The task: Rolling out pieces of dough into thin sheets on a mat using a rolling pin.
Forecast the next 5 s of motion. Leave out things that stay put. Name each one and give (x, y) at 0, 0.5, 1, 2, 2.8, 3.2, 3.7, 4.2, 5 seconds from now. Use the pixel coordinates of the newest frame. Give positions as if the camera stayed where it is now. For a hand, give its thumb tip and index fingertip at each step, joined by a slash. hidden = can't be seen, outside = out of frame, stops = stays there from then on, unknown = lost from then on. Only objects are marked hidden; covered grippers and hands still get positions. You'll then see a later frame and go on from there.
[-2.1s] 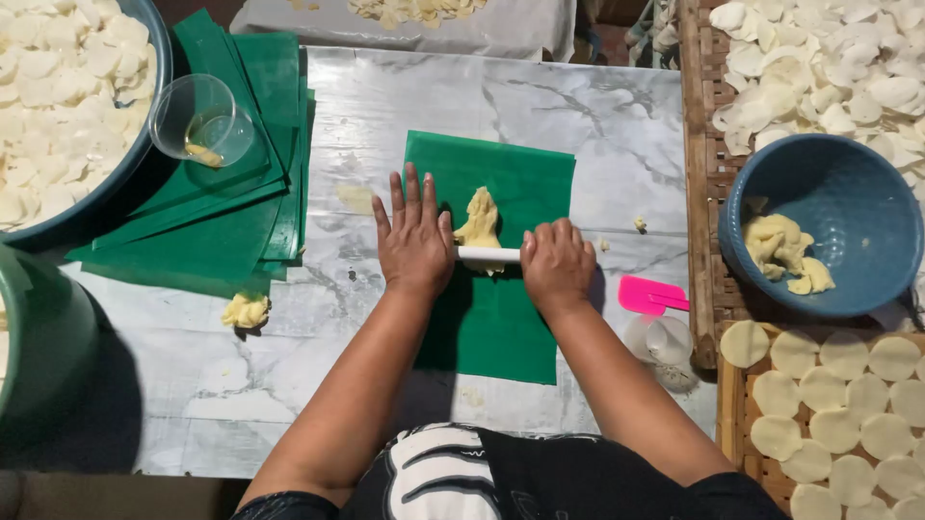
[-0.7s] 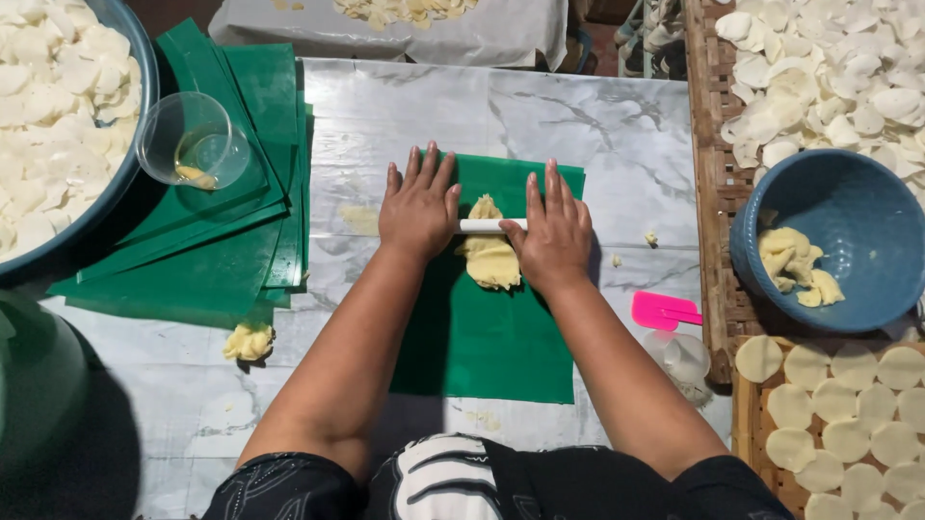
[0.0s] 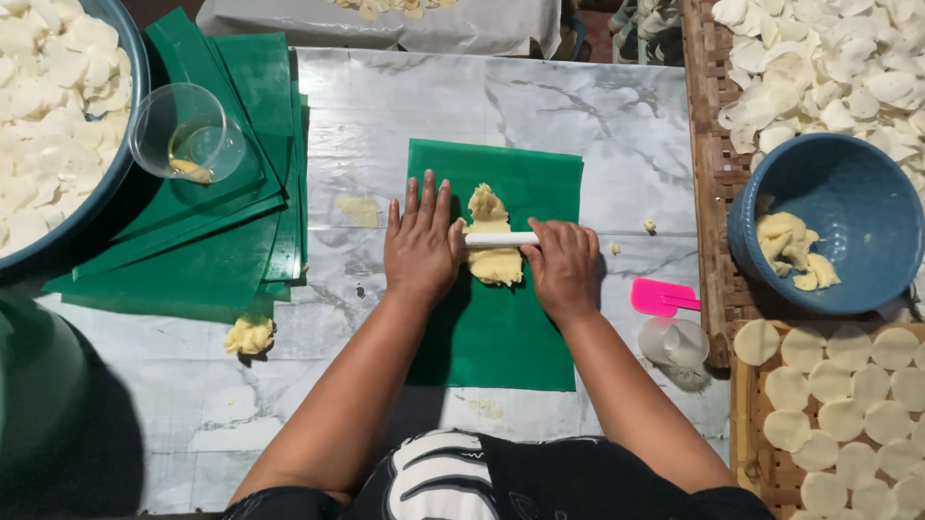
white rolling pin: (497, 238) (489, 238) (491, 263) (488, 263) (547, 284) (566, 286) (502, 383) (498, 361) (499, 242)
piece of yellow dough: (491, 238) (491, 238) (491, 238) (491, 238) (489, 240) (491, 245) (490, 242) (490, 228) (491, 204)
green plastic mat: (493, 266) (493, 266) (493, 266) (493, 266) (492, 266) (491, 274) (492, 266) (491, 256) (493, 231)
left hand: (462, 224)/(445, 185) (444, 196)/(429, 152) (447, 248)/(433, 208) (433, 167)/(431, 134) (451, 163)/(443, 156) (443, 230)/(410, 178) (497, 397)/(500, 338) (494, 382)/(502, 324) (454, 215)/(446, 171)
right hand: (521, 249)/(530, 220) (516, 202)/(537, 173) (519, 257)/(545, 221) (534, 302)/(549, 290) (572, 333)/(591, 330) (572, 347)/(591, 346) (566, 394)/(551, 362) (562, 384)/(550, 351) (541, 261)/(534, 233)

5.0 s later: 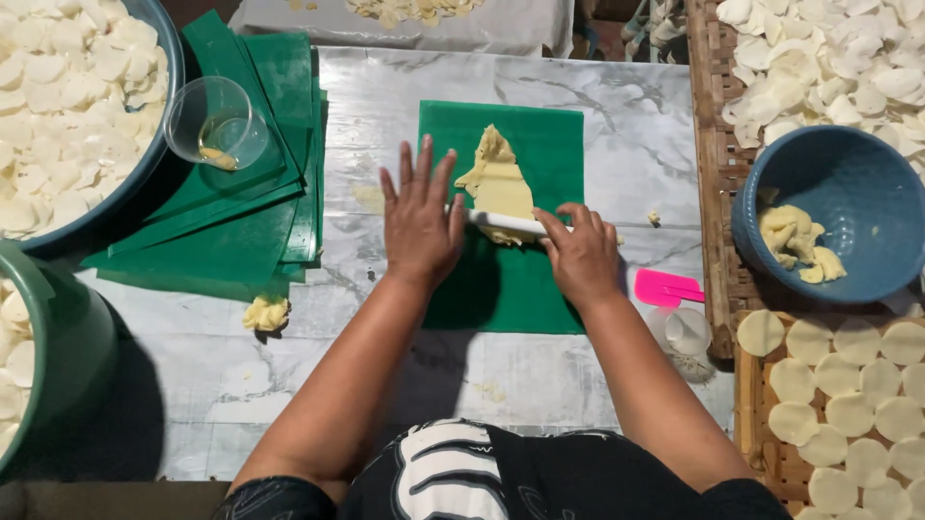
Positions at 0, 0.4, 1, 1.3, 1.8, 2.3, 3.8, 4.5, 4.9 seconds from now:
white rolling pin: (504, 222) (504, 191) (495, 208) (491, 220) (497, 222) (499, 201) (521, 216) (504, 213) (501, 205)
left hand: (460, 194)/(454, 151) (469, 153)/(451, 120) (457, 181)/(439, 150) (459, 207)/(446, 171) (456, 190)/(442, 155) (454, 159)/(437, 120) (412, 187)/(380, 152) (463, 167)/(446, 126) (460, 153)/(439, 114)
right hand: (546, 245)/(539, 216) (531, 153)/(553, 123) (522, 178)/(543, 150) (516, 210)/(544, 216) (542, 197)/(551, 162) (530, 154)/(547, 118) (561, 236)/(573, 216) (540, 183)/(562, 154) (540, 171)/(557, 139)

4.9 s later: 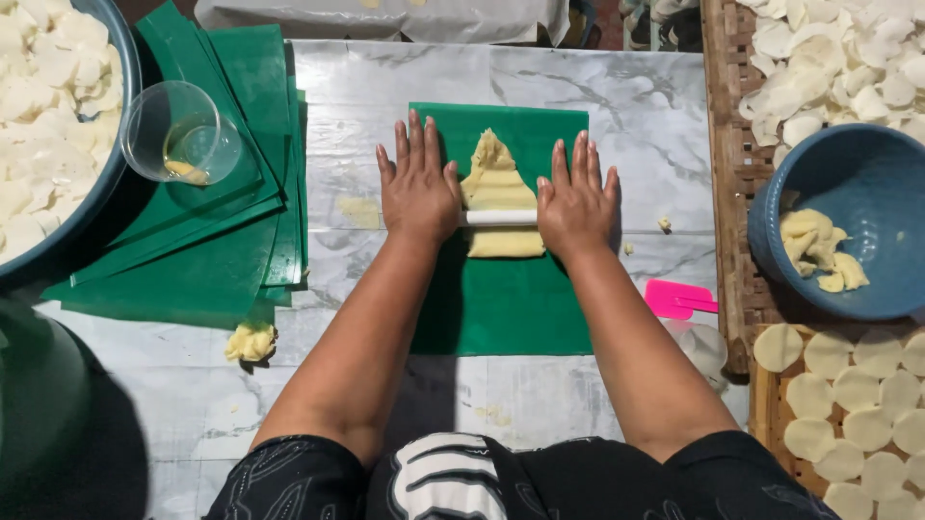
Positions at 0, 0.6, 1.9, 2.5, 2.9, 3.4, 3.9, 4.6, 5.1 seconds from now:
white rolling pin: (500, 218) (497, 218) (499, 254) (496, 238) (495, 258) (497, 272) (497, 202) stops
left hand: (455, 165)/(430, 121) (452, 178)/(432, 135) (460, 259)/(443, 213) (448, 198)/(428, 158) (450, 246)/(433, 205) (457, 269)/(439, 226) (447, 127)/(426, 88) (452, 166)/(435, 122) (459, 179)/(437, 138)
right hand: (541, 181)/(560, 145) (525, 201)/(552, 209) (524, 266)/(543, 230) (532, 204)/(543, 161) (535, 246)/(549, 208) (528, 282)/(553, 237) (533, 131)/(552, 95) (524, 209)/(538, 168) (524, 190)/(546, 149)

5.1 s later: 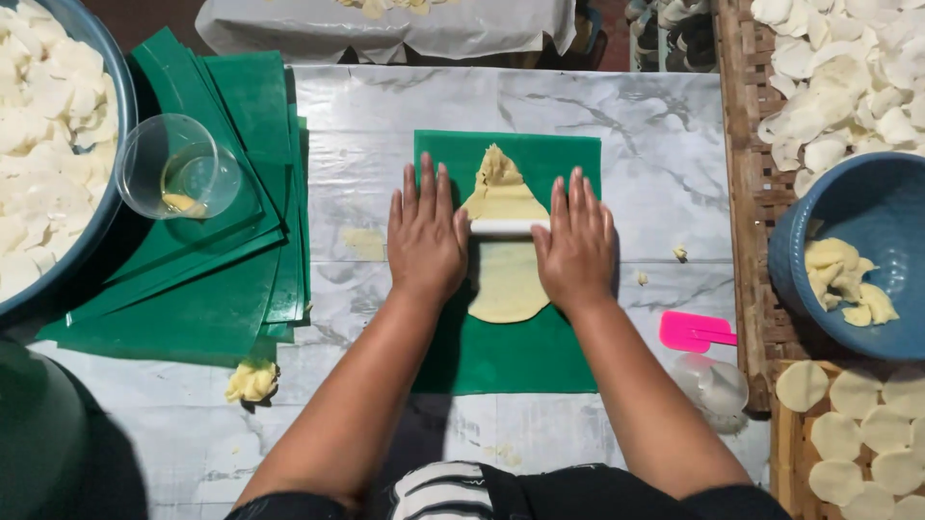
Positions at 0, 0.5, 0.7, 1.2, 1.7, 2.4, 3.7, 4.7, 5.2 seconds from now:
white rolling pin: (504, 228) (498, 200) (500, 233) (498, 252) (498, 276) (502, 313) (507, 295) (493, 261) (502, 194)
left hand: (465, 212)/(443, 169) (458, 162)/(436, 121) (461, 219)/(443, 176) (461, 216)/(437, 170) (460, 271)/(440, 225) (466, 313)/(450, 268) (442, 298)/(458, 284) (458, 280)/(460, 255) (470, 169)/(457, 135)
right hand: (534, 223)/(556, 180) (524, 162)/(547, 123) (529, 233)/(550, 191) (528, 195)/(554, 155) (532, 259)/(551, 219) (531, 302)/(547, 260) (552, 309)/(549, 289) (503, 233)/(514, 237) (541, 173)/(550, 139)

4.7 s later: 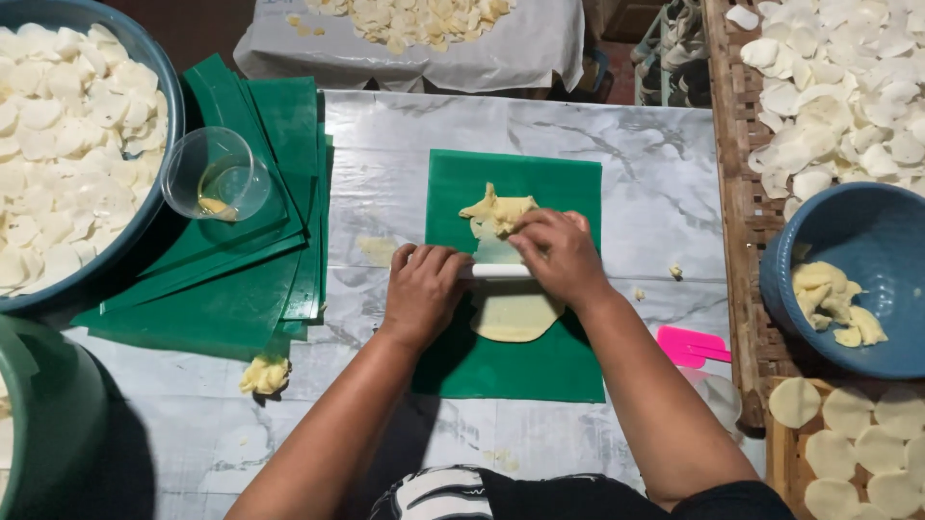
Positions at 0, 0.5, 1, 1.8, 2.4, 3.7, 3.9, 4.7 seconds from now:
white rolling pin: (499, 270) (509, 208) (508, 207) (497, 227) (498, 251) (495, 280) (499, 295) (509, 340)
left hand: (465, 287)/(468, 262) (481, 183)/(470, 153) (479, 176)/(463, 144) (466, 226)/(454, 185) (457, 251)/(443, 210) (455, 263)/(441, 220) (458, 287)/(443, 243) (468, 339)/(458, 292)
right hand: (508, 242)/(519, 247) (546, 190)/(555, 161) (537, 180)/(556, 147) (524, 227)/(545, 189) (533, 257)/(555, 218) (530, 266)/(543, 227) (535, 288)/(555, 249) (548, 340)/(565, 297)

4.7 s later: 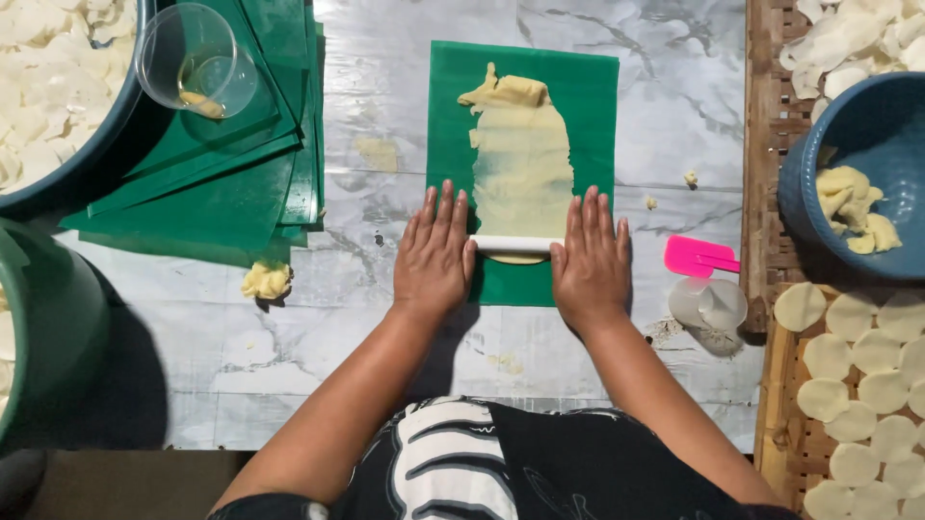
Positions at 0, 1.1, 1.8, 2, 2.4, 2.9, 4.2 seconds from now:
white rolling pin: (515, 244) (514, 265) (518, 284) (517, 238) (522, 154) (522, 126) (511, 84)
left hand: (473, 243)/(462, 194) (473, 241)/(465, 194) (465, 292)/(475, 261) (459, 245)/(467, 225) (482, 119)/(469, 77) (472, 63)/(448, 20) (478, 33)/outside
right hand: (555, 245)/(574, 200) (550, 253)/(572, 216) (558, 298)/(558, 273) (569, 257)/(566, 230) (558, 122)/(589, 77) (567, 57)/(594, 17) (538, 55)/(576, 24)

